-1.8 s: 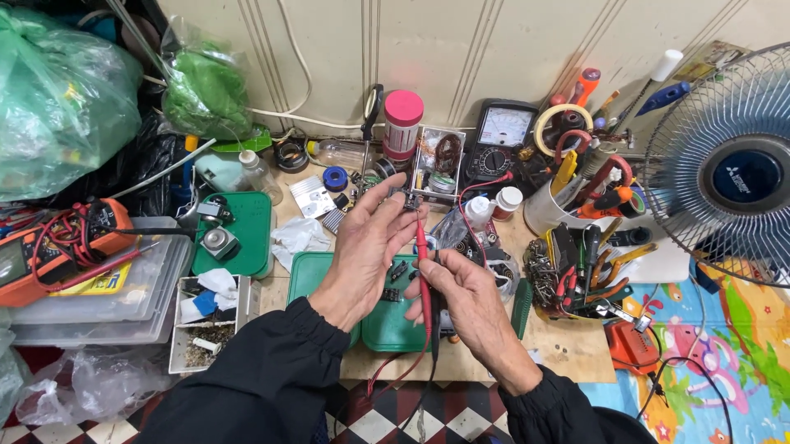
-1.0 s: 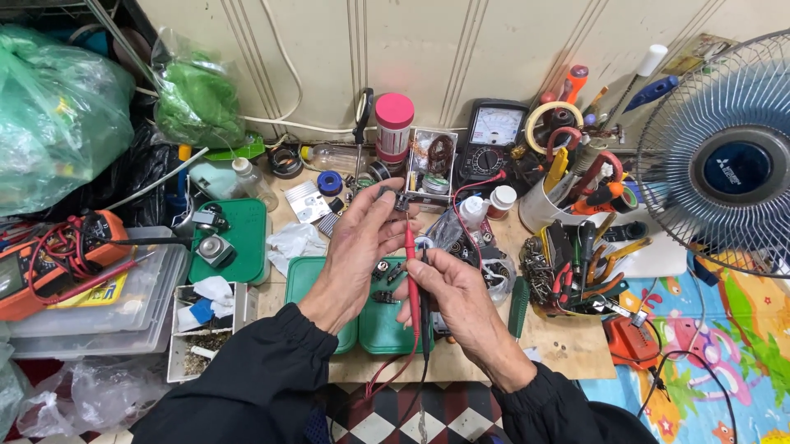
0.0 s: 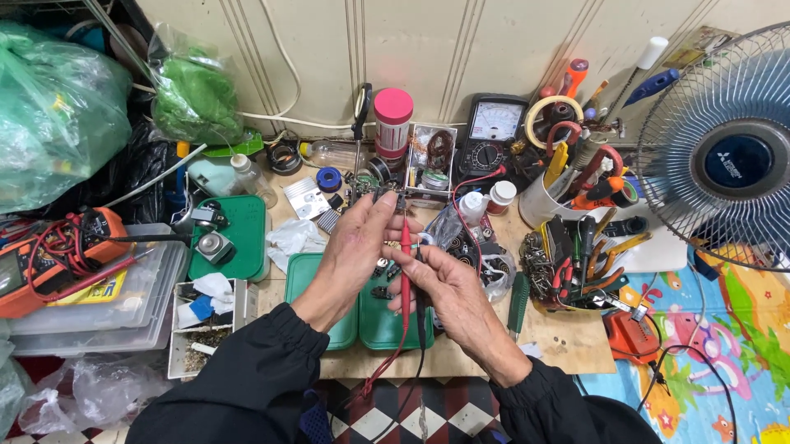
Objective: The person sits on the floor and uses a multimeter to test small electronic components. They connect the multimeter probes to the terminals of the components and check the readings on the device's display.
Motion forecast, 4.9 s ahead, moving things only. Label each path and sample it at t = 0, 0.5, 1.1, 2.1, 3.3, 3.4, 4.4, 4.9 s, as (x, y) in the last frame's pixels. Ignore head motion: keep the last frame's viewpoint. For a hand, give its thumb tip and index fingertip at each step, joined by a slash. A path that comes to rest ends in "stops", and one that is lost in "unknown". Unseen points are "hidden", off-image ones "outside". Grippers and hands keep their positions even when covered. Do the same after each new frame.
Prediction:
small black thermostat switch: (396, 200) (401, 215) (415, 229) (409, 223) (401, 223) stops
red multimeter probe: (405, 269) (406, 286) (407, 296) (398, 288) (394, 288) (393, 287) (393, 290) (388, 292)
black multimeter probe: (421, 308) (438, 250) (434, 241) (429, 233) (426, 236) (424, 236) (423, 236) (423, 243)
left hand: (390, 195)/(405, 212) (401, 210)/(414, 227) (413, 220)/(424, 238) (408, 223)/(409, 217) stops
right hand: (407, 257)/(394, 262) (443, 228)/(420, 242) (442, 239)/(430, 226) (438, 243)/(432, 228) (435, 245)/(425, 234) (434, 246)/(425, 234) (434, 248)/(423, 236) (426, 254)/(420, 236)

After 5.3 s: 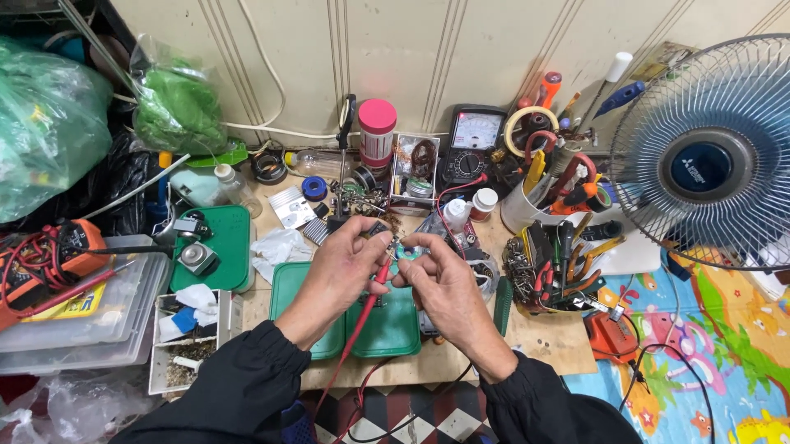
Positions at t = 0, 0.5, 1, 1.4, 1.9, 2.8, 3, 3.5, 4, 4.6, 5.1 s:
small black thermostat switch: (380, 232) (380, 233) (379, 233) (380, 231) (381, 233) (372, 225) (365, 226) (386, 244) (390, 244) stops
red multimeter probe: (373, 298) (372, 298) (372, 298) (371, 298) (372, 299) (390, 304) (421, 303) (429, 269) stops
black multimeter probe: (405, 257) (401, 260) (400, 260) (401, 259) (402, 260) (428, 345) (448, 345) (440, 281) (441, 283) stops
left hand: (386, 236)/(387, 228) (386, 237)/(387, 231) (386, 239)/(387, 231) (387, 238)/(386, 232) (386, 239)/(386, 233) (377, 225)/(378, 226) (372, 225)/(372, 227) (385, 237)/(390, 222) (388, 255)/(394, 222) stops
right hand: (404, 263)/(403, 244) (404, 266)/(402, 246) (403, 267)/(401, 247) (404, 266)/(402, 246) (403, 268)/(402, 248) (371, 287)/(371, 272) (406, 277)/(398, 288) (409, 255)/(408, 255) stops

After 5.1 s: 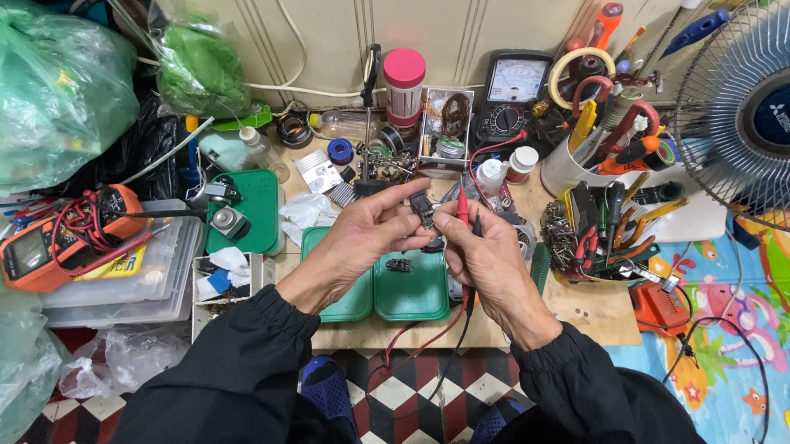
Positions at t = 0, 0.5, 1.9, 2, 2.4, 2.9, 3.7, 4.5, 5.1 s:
small black thermostat switch: (422, 207) (418, 211) (403, 347) (405, 347) (404, 346) (403, 324) (407, 327) stops
red multimeter probe: (464, 232) (461, 234) (484, 288) (500, 289) stops
black multimeter probe: (474, 252) (471, 253) (517, 277) stops
left hand: (414, 222)/(423, 182) (417, 217)/(420, 188) (395, 349)/(392, 342) (401, 345)/(392, 334) (404, 350)/(394, 329) (390, 325)/(392, 311) (409, 333)/(409, 316) (411, 338)/(398, 307) (413, 339)/(402, 309)
right hand: (442, 218)/(441, 217) (440, 222)/(439, 219) (490, 251)/(500, 257) (474, 287)/(462, 252) (439, 338)/(439, 304) (428, 327)/(417, 322) (427, 322)/(418, 314) (426, 327)/(421, 324) (429, 325)/(422, 327)

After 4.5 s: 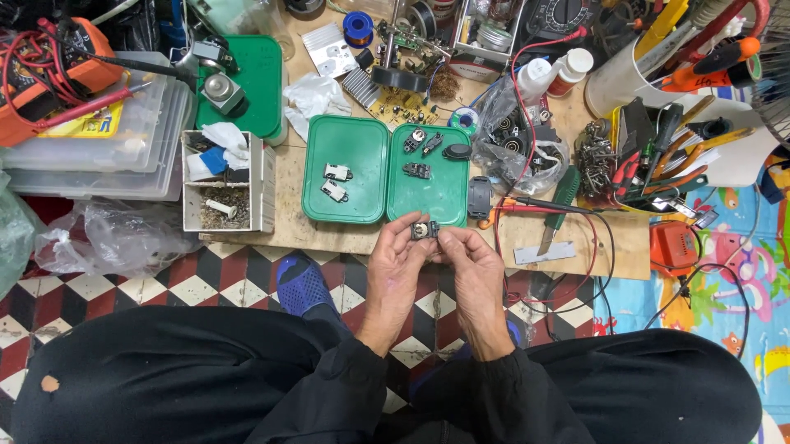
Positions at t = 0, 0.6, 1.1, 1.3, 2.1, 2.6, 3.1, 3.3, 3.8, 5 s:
small black thermostat switch: (425, 231) (427, 231) (426, 237) (426, 236) (429, 231) (432, 233) (434, 233) (435, 233) (421, 228) (439, 237)
gray sandpaper strip: (544, 253) (544, 253) (544, 253) (544, 253) (544, 253) (544, 253) (544, 253) (544, 253) (544, 253) (610, 244)
left hand: (428, 243)/(417, 211) (430, 244)/(421, 213) (417, 233)/(419, 236) (413, 233)/(423, 232) (421, 241)/(422, 232) (426, 241)/(428, 235) (428, 245)/(431, 238) (426, 244)/(430, 238) (411, 237)/(409, 229) (428, 232)/(433, 214)
right hand: (445, 235)/(439, 231) (447, 234)/(439, 235) (440, 239)/(435, 228) (444, 236)/(441, 228) (437, 242)/(438, 225) (440, 241)/(438, 229) (441, 241)/(435, 227) (442, 242)/(436, 228) (483, 243)/(480, 229) (622, 260)/(617, 248)

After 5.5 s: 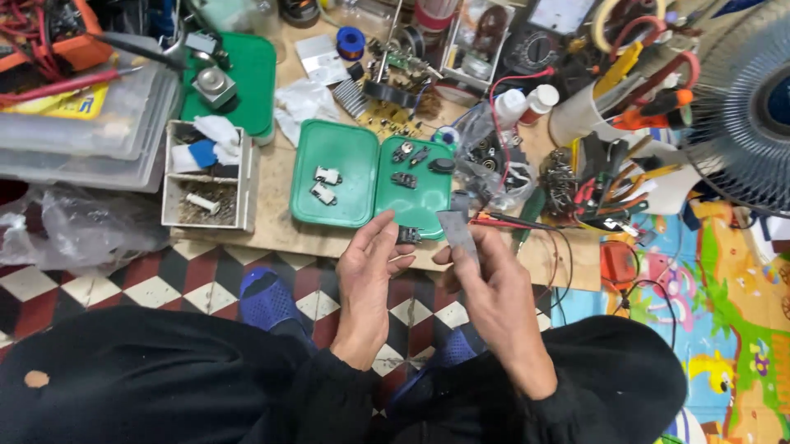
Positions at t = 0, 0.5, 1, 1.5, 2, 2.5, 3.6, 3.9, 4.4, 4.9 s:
small black thermostat switch: (409, 234) (397, 230) (376, 227) (390, 230) (395, 230) (402, 234) (401, 240) stops
gray sandpaper strip: (458, 237) (416, 247) (426, 242) (447, 239) (452, 233) (457, 233) (465, 231) (460, 232) stops
left hand: (391, 231)/(395, 214) (386, 227)/(395, 210) (376, 239)/(370, 214) (389, 237)/(386, 219) (396, 238)/(396, 213) (402, 241)/(404, 219) (408, 247)/(404, 217) (404, 250)/(403, 218) stops
right hand: (457, 254)/(450, 238) (418, 276)/(413, 231) (485, 242)/(471, 236) (422, 235)/(420, 242) (425, 234)/(429, 233) (424, 237)/(429, 240) (434, 238)/(436, 239) (429, 241)/(431, 240) (423, 243)/(427, 238) (423, 244)/(424, 242)

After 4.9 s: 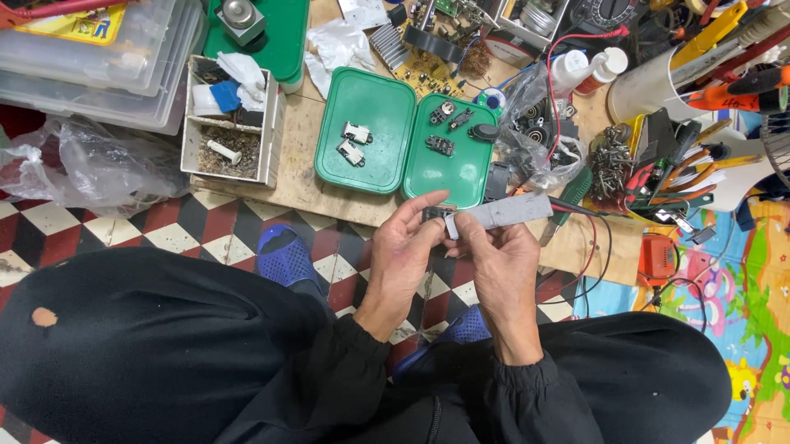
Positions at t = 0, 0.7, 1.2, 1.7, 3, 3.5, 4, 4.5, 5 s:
gray sandpaper strip: (499, 213) (484, 223) (495, 224) (499, 220) stops
right hand: (463, 219)/(464, 216) (457, 214)/(457, 222) (464, 218)/(460, 235) (465, 218)/(464, 224) (474, 216)/(470, 222) stops

